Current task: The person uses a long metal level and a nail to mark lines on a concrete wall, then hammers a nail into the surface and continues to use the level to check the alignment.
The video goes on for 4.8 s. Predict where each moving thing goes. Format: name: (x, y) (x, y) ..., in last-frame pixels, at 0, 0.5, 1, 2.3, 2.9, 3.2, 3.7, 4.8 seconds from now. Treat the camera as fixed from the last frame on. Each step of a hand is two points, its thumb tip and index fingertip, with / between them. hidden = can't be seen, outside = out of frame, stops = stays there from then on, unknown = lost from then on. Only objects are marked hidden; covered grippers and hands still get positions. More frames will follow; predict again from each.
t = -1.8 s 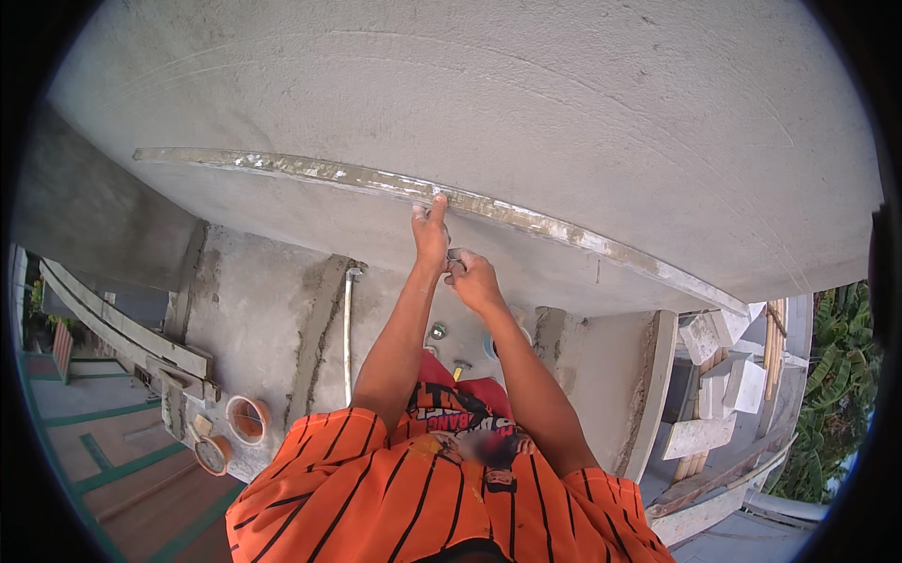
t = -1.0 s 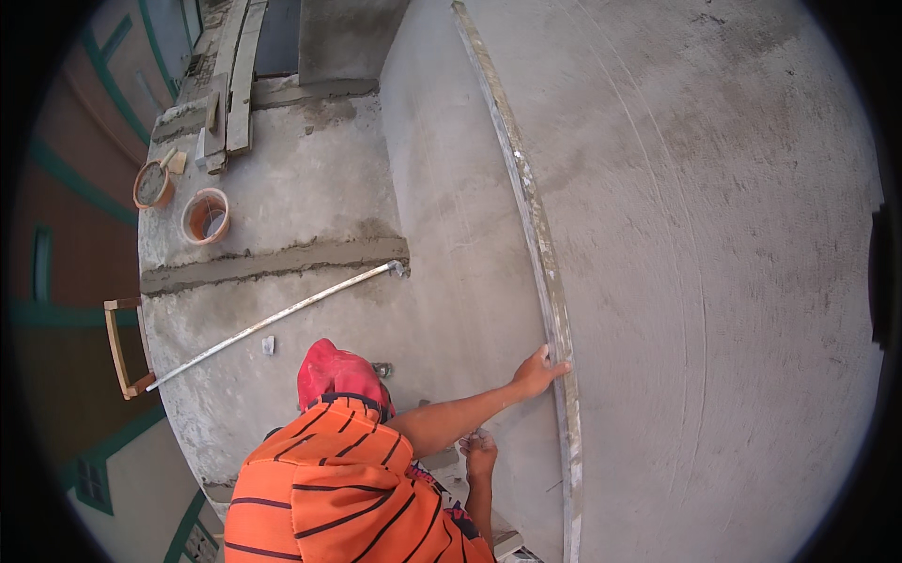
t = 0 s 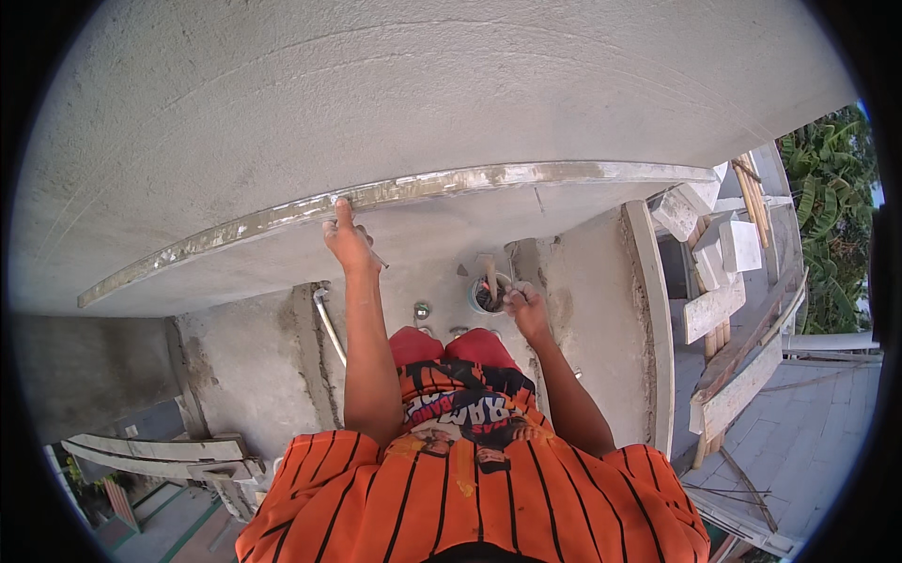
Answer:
long metal level: (359, 197) (356, 197) (394, 197) (455, 194) (347, 203) (361, 181) (352, 144) (361, 144)
steel nail: (513, 276) (599, 221) (593, 180) hidden (604, 188) (630, 172) hidden hidden
steel nail: (381, 262) (366, 260) (321, 265) (317, 266) (354, 263) hidden hidden hidden
left hand: (340, 199)/(345, 210) (331, 200)/(338, 205) (301, 193)/(314, 195) (297, 195)/(320, 199) (326, 208)/(319, 212) (351, 192)/(318, 212) (344, 183)/(329, 197) (350, 181)/(333, 198)
right hand: (512, 291)/(508, 292) (589, 225)/(575, 225) (579, 167)/(571, 167) (588, 173)/(586, 182) (579, 177)/(573, 187) (609, 164)/(605, 169) (616, 144)/(612, 150) (614, 144)/(615, 149)

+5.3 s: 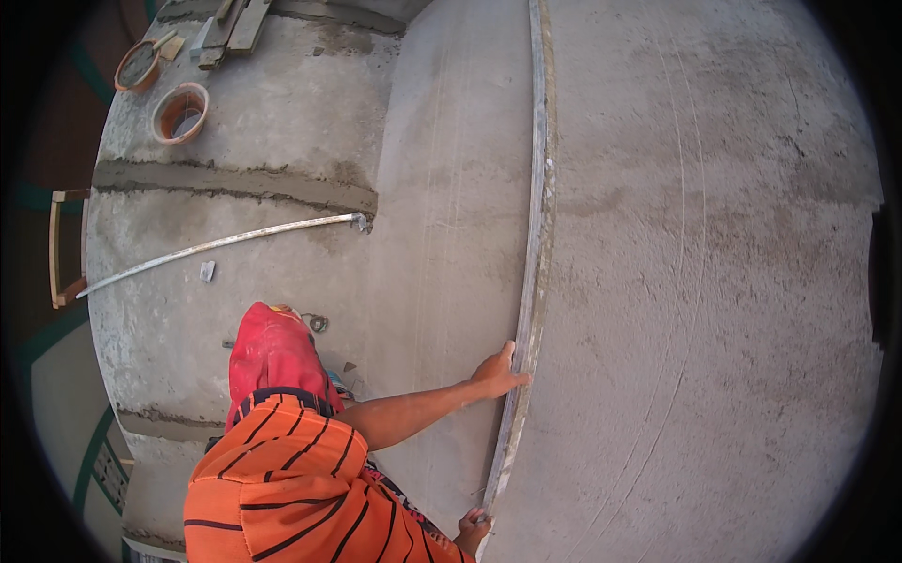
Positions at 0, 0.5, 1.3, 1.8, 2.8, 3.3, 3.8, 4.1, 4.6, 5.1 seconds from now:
long metal level: (524, 352) (506, 360) (500, 359) (498, 396) (472, 399) (458, 368) (458, 362) (453, 342) (456, 352) (474, 395)
steel nail: hidden (473, 517) (463, 506) (477, 515) (452, 526) outside outside outside (467, 562) (487, 506)
left hand: (529, 379)/(505, 343) (525, 375)/(506, 342) (514, 356)/(501, 339) (512, 356)/(499, 331) (511, 342)/(500, 325) (507, 317)/(498, 307) (511, 320)/(503, 308) (503, 298)/(497, 289) (508, 309)/(501, 296) (522, 348)/(509, 333)
right hand: (493, 518)/(486, 517) (486, 517)/(478, 514) (464, 485)/(459, 489) (476, 493)/(468, 497) (447, 530)/(442, 528) outside outside outside (466, 562)/(462, 562) (482, 505)/(481, 508)

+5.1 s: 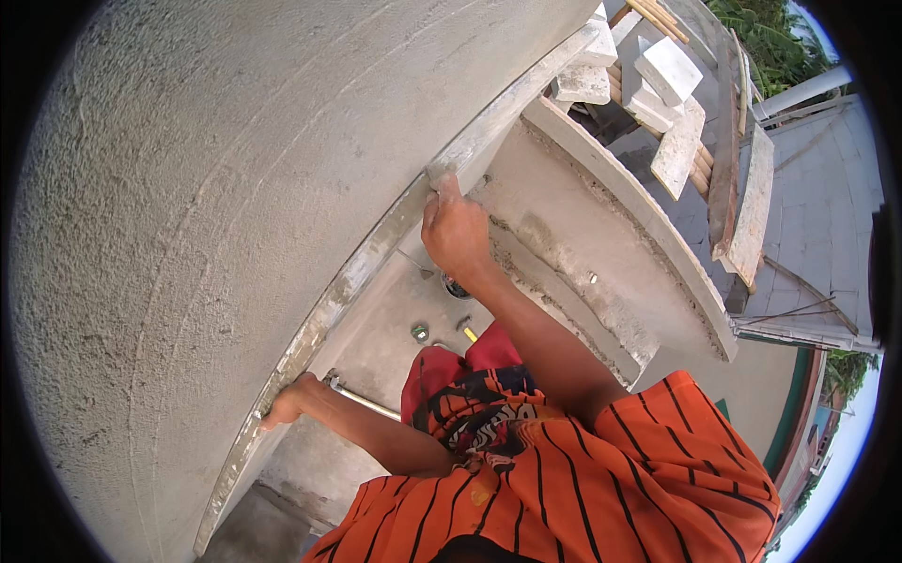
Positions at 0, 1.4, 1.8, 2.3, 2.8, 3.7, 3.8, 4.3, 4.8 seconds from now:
long metal level: (321, 321) (319, 334) (306, 333) (279, 342) (257, 368) (255, 373) (255, 371) (261, 376) (263, 380)
steel nail: (431, 183) (480, 131) (353, 272) (572, 88) (572, 47) (435, 193) (411, 224) (389, 250) (541, 111)
steel nail: hidden hidden hidden (279, 371) (269, 393) (272, 395) (274, 392) (276, 390) (273, 400)
left hand: (257, 421)/(259, 397) (263, 418)/(264, 396) (260, 416)/(267, 391) (245, 424)/(247, 404) (241, 421)/(239, 412) (235, 425)/(229, 407) (236, 419)/(231, 402) (239, 420)/(235, 407) (235, 433)/(234, 426)
right hand: (433, 201)/(441, 190) (480, 148)/(491, 139) (378, 289)/(376, 269) (579, 109)/(580, 101) (572, 50)/(567, 46) (438, 199)/(431, 194) (417, 230)/(408, 224) (401, 254)/(388, 249) (543, 126)/(540, 120)

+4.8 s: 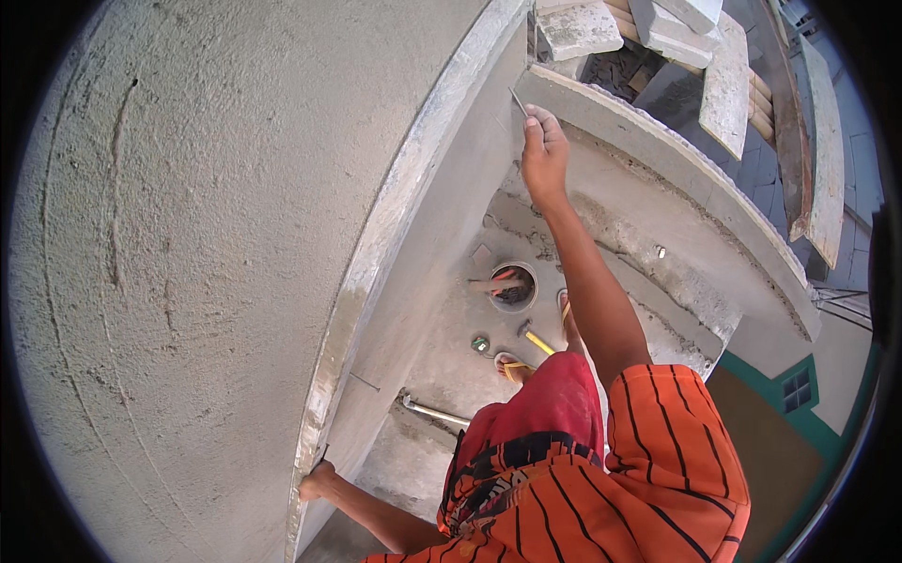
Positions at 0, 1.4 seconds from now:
steel nail: (519, 103) (361, 371)
right hand: (527, 124)/(522, 113) (369, 372)/(357, 359)

